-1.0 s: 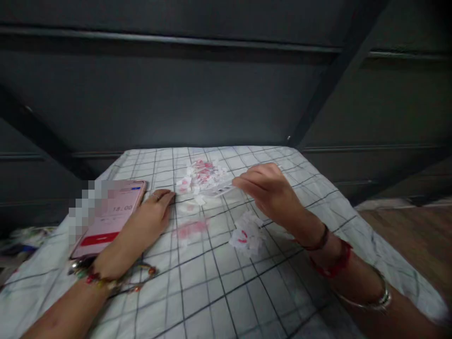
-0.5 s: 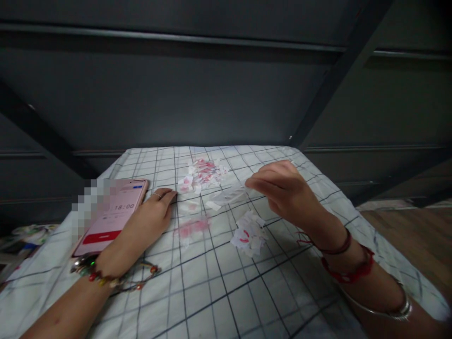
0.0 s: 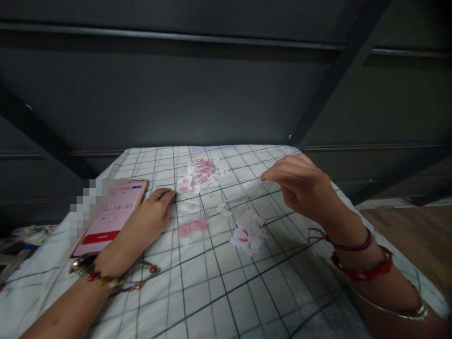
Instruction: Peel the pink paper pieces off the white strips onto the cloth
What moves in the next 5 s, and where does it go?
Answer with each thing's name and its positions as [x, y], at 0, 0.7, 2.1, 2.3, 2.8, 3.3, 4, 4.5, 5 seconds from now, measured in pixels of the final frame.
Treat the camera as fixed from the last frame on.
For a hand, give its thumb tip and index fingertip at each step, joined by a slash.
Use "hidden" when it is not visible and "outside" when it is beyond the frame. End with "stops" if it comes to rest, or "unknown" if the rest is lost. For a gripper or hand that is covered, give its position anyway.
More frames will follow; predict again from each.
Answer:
white slotted plastic spatula: [253, 187] [257, 183] [262, 190] [247, 195] [240, 197] [226, 193] [213, 195] [209, 190] [214, 190]
right hand: [284, 179]/[260, 184] [289, 177]/[267, 181] [291, 179]/[270, 186] [279, 183]/[255, 191] [271, 186]/[248, 193] [257, 190]/[234, 191] [242, 196]/[219, 199] [238, 193]/[217, 192] [243, 189]/[224, 192]

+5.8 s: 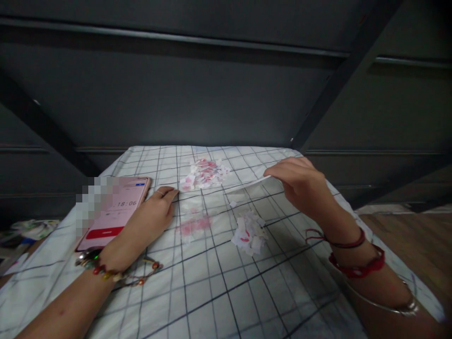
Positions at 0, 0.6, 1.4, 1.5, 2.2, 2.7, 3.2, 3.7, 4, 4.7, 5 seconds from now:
white slotted plastic spatula: [256, 182] [253, 172] [252, 166] [259, 165] [247, 165] [187, 174] [182, 183] [185, 187] [182, 182] [188, 181] [194, 191]
left hand: [170, 202]/[179, 192] [170, 201]/[178, 193] [169, 201]/[177, 193] [167, 202]/[177, 192] [163, 205]/[173, 193] [159, 204]/[168, 195] [158, 205]/[166, 198] stops
right hand: [283, 175]/[263, 179] [277, 173]/[257, 168] [271, 169]/[255, 162] [278, 165]/[264, 161] [267, 162]/[248, 160] [197, 169]/[192, 169] [197, 175]/[188, 178] [202, 180]/[194, 186] [202, 172]/[192, 177] [209, 176]/[196, 181] [221, 183]/[204, 188]

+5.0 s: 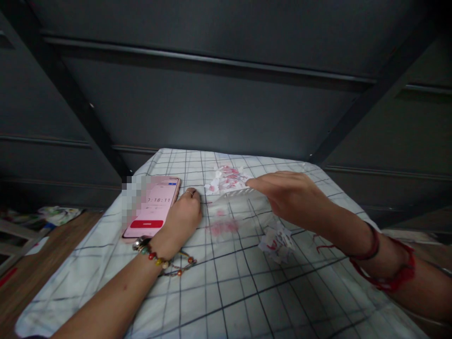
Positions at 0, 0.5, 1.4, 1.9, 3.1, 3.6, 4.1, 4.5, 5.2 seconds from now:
white slotted plastic spatula: [239, 192] [245, 198] [230, 185] [233, 189] [294, 203] [296, 203] [295, 203] [307, 198] [292, 204]
small white paper scrap: hidden hidden hidden [218, 203] [263, 220] [261, 216] [261, 220] hidden hidden
left hand: [194, 202]/[199, 199] [194, 204]/[198, 199] [194, 201]/[198, 197] [193, 202]/[198, 198] [202, 200]/[206, 192] stops
right hand: [266, 188]/[247, 190] [278, 191]/[253, 193] [246, 181]/[236, 182] [258, 186]/[246, 195] [336, 201]/[302, 200] [340, 200]/[305, 200] [338, 201]/[306, 202] [353, 198]/[320, 197] [333, 198]/[301, 201]

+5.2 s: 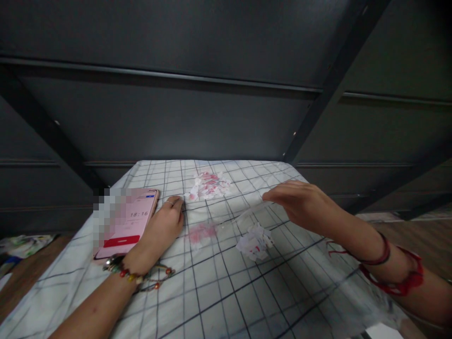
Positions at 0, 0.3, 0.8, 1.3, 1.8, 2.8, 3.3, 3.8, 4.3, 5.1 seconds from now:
white slotted plastic spatula: [254, 205] [244, 201] [241, 183] [242, 191] [240, 198] [253, 187] [250, 189] [250, 190] [250, 191] [247, 195]
left hand: [179, 210]/[184, 201] [179, 210]/[184, 202] [179, 210]/[185, 202] [183, 209]/[188, 202] [185, 209]/[188, 200] [189, 209]/[192, 203] stops
right hand: [284, 196]/[261, 202] [275, 192]/[252, 199] [266, 181]/[247, 179] [265, 188]/[249, 190] [266, 195]/[247, 198] [271, 187]/[256, 186] [271, 188]/[256, 187] [270, 187]/[256, 189] [274, 189]/[258, 191] [267, 192]/[249, 195]

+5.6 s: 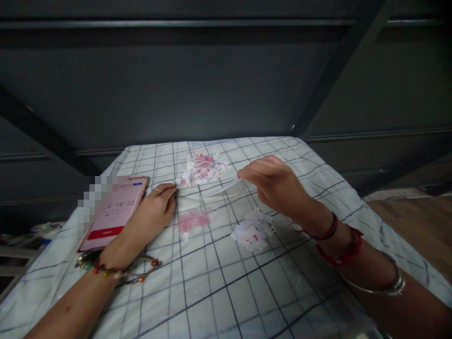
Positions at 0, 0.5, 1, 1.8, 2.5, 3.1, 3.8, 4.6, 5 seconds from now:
white slotted plastic spatula: [232, 183] [234, 187] [232, 191] [246, 178] [255, 196] [237, 166] [240, 167] [238, 175] [243, 175]
small white paper scrap: [220, 191] [221, 192] [220, 197] [222, 198] [233, 226] hidden hidden hidden hidden
left hand: [174, 197]/[180, 191] [174, 198]/[179, 191] [175, 197]/[181, 190] [180, 200]/[188, 191] [187, 207]/[196, 198] stops
right hand: [259, 177]/[236, 181] [262, 178]/[240, 185] [257, 180]/[238, 189] [273, 170]/[256, 177] [280, 176]/[262, 188] [261, 168]/[241, 164] [262, 164]/[245, 167] [262, 170]/[244, 175] [266, 170]/[249, 176]

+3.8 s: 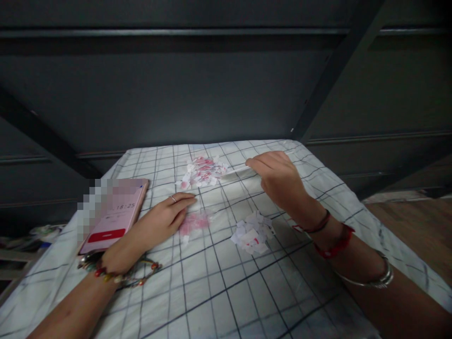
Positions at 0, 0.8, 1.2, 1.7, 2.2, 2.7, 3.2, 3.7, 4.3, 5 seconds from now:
white slotted plastic spatula: [241, 169] [239, 177] [243, 177] [248, 177] [245, 180] [245, 178] [249, 175] [247, 174] [252, 174] [251, 176]
small white paper scrap: hidden [213, 187] [216, 191] [219, 195] [220, 195] [220, 195] [220, 194] stops
right hand: [263, 166]/[245, 169] [262, 171]/[245, 177] [267, 172]/[249, 177] [275, 174]/[257, 177] [271, 176]/[251, 178] [270, 176]/[251, 178] [273, 173]/[254, 175] [271, 173]/[255, 172] [278, 170]/[261, 174] [276, 173]/[258, 177]

